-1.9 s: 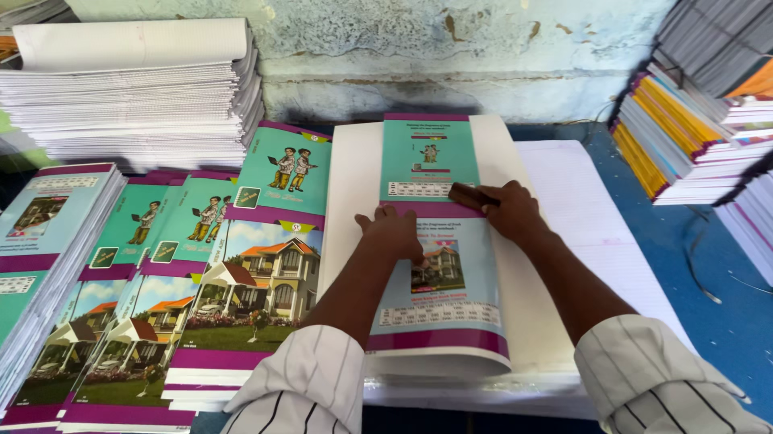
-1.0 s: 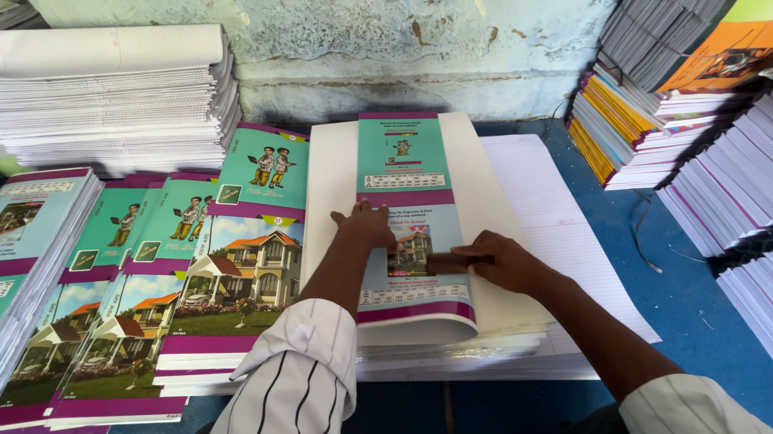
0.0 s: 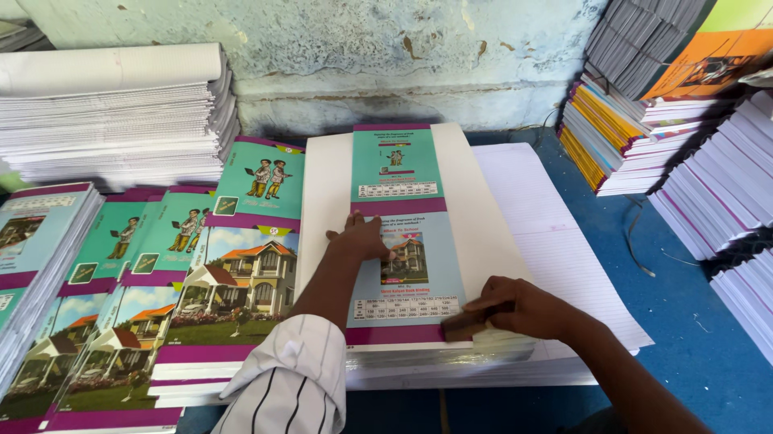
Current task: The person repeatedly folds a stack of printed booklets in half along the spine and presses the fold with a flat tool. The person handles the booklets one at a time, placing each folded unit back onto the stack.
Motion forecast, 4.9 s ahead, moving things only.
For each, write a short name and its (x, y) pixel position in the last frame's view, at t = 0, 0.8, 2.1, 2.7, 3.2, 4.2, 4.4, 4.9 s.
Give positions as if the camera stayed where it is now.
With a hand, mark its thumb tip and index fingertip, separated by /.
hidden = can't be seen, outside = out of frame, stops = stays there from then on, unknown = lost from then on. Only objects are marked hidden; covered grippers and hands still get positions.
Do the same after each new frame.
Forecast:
teal and purple printed booklet: (401, 222) (401, 219) (327, 203) (260, 218) (252, 232) (242, 234) stops
flat brown creasing tool: (471, 322) (539, 267) (529, 259) stops
left hand: (395, 261)/(376, 218) (436, 242)/(414, 223) (365, 206)/(358, 207) (241, 199)/(236, 196) (224, 259)/(196, 231) (341, 268)/(301, 246) stops
right hand: (491, 324)/(466, 310) (548, 275)/(549, 255) (500, 267)/(515, 241) (500, 268)/(513, 243) (501, 269)/(512, 253) (496, 264)/(525, 243) (503, 261)/(524, 238) (515, 260)/(518, 222)

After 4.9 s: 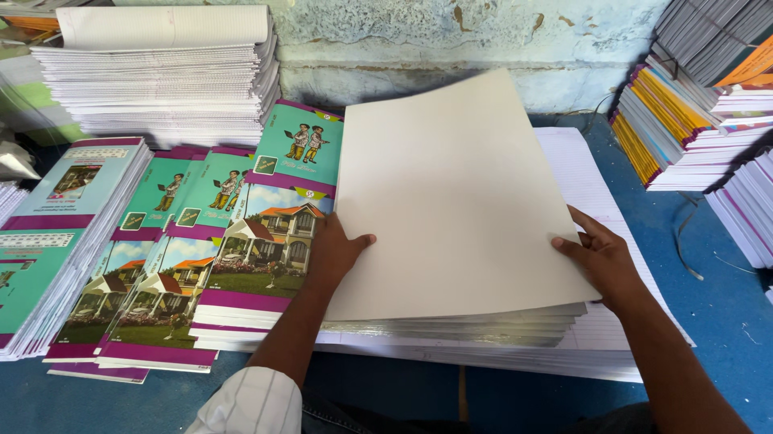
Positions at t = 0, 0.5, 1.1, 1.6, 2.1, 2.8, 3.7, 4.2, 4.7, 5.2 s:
teal and purple printed booklet: (449, 203) (444, 202) (448, 206) (479, 209) (486, 208) (464, 211) (456, 191) (442, 178) (429, 174) (429, 177)
left hand: (374, 239)/(333, 217) (353, 218)/(331, 237) (351, 226)/(337, 211) (378, 231)/(357, 210) (390, 235)/(368, 214) (394, 233)/(371, 223) (389, 236)/(392, 211) (397, 230)/(404, 220) (398, 200)/(398, 215) (394, 209)/(388, 220)
right hand: (554, 244)/(561, 207) (553, 249)/(555, 230) (558, 251)/(562, 231) (609, 220)/(587, 211) (621, 216)/(591, 202) (543, 190)/(543, 167) (439, 226)/(445, 186) (413, 241)/(417, 203) (402, 233)/(409, 205) (439, 190)/(454, 159)

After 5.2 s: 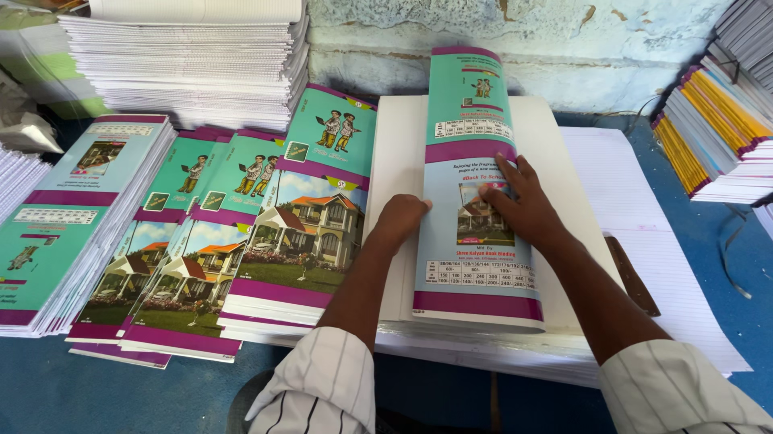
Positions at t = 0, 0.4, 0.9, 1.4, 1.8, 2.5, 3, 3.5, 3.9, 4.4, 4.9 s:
teal and purple printed booklet: (473, 176) (472, 177) (470, 180) (470, 184) (469, 185) (469, 185) (468, 185) (468, 185) (467, 187) stops
left hand: (427, 207)/(419, 217) (425, 205)/(418, 220) (430, 212)/(411, 194) (427, 212)/(405, 194) (420, 213)/(404, 198) (421, 214)/(403, 199) (422, 213)/(404, 200) (419, 213)/(405, 204) (427, 216)/(425, 208) (453, 229)/(436, 201) (446, 217)/(443, 198)
right hand: (482, 190)/(499, 158) (480, 196)/(496, 164) (474, 203)/(491, 168) (471, 208)/(487, 171) (468, 210)/(485, 173) (466, 209)/(484, 173) (464, 208)/(482, 173) (464, 209)/(481, 173) (462, 210)/(480, 173) (474, 191)/(480, 176) (477, 198)/(495, 165)

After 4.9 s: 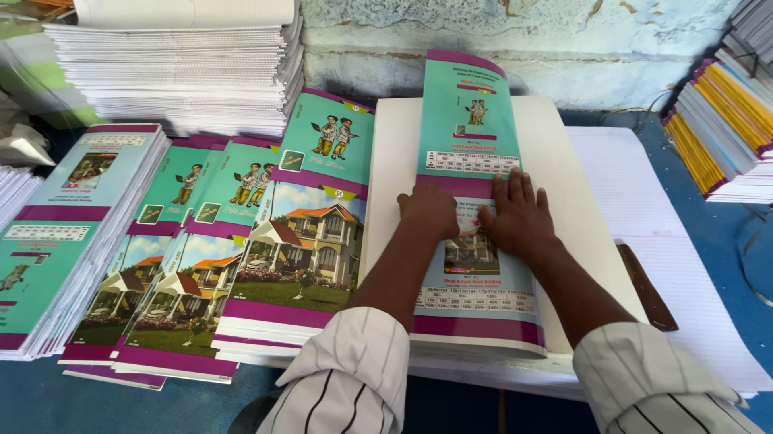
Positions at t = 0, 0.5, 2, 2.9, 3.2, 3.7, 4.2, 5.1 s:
flat brown creasing tool: (646, 287) (646, 287) (634, 214) (523, 184) (528, 204) (538, 247) (541, 255) (535, 233)
left hand: (449, 230)/(445, 209) (457, 243)/(446, 215) (469, 247)/(450, 203) (471, 248)/(450, 204) (468, 248)/(449, 203) (468, 248)/(451, 203) (470, 247)/(452, 202) (474, 261)/(448, 196)
right hand: (481, 209)/(500, 173) (483, 211)/(499, 181) (636, 224)/(638, 220) (533, 194)/(517, 170) (537, 212)/(519, 188) (545, 253)/(522, 229) (547, 258)/(526, 233) (541, 238)/(525, 212)

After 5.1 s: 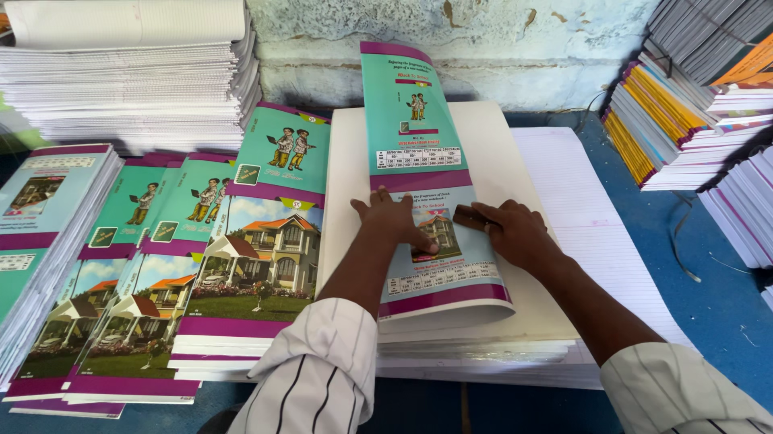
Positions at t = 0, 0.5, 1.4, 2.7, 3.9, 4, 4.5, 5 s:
flat brown creasing tool: (481, 222) (484, 242) (503, 309) (482, 234) (469, 169) (469, 164) (466, 137) (468, 118)
left hand: (432, 254)/(405, 194) (431, 256)/(407, 195) (429, 258)/(409, 195) (432, 269)/(413, 204) (432, 275)/(412, 207) stops
right hand: (491, 228)/(476, 205) (495, 249)/(474, 228) (519, 317)/(487, 293) (495, 243)/(473, 220) (481, 175)/(464, 159) (479, 169)/(464, 152) (474, 143)/(465, 124) (471, 125)/(469, 104)

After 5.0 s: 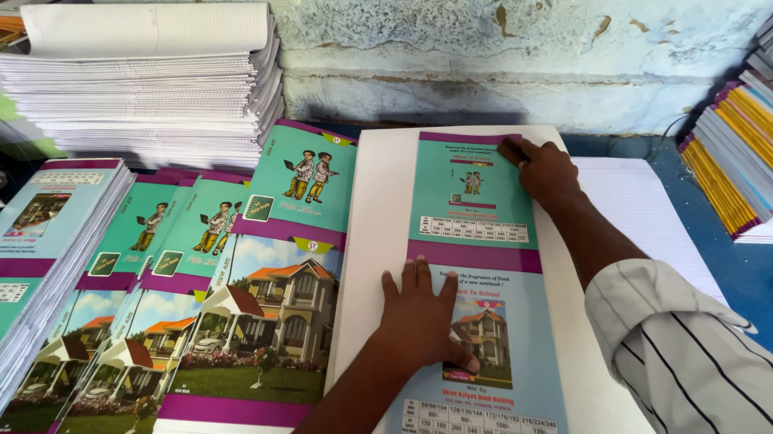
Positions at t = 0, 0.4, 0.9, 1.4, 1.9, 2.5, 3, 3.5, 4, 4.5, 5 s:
teal and purple printed booklet: (475, 271) (474, 272) (474, 273) (472, 275) (475, 281) (472, 286) (472, 288) (472, 291) (461, 290) (396, 271) (361, 261)
flat brown creasing tool: (519, 157) (519, 148) (528, 164) (540, 210) (583, 274) (660, 330) (672, 339) (689, 352) stops
right hand: (523, 166)/(522, 139) (521, 154)/(527, 134) (525, 171)/(533, 160) (542, 219)/(548, 191) (579, 280)/(580, 249) (668, 341)/(673, 302) (632, 319)/(643, 298) (612, 338)/(634, 313) (615, 342)/(630, 318) stops

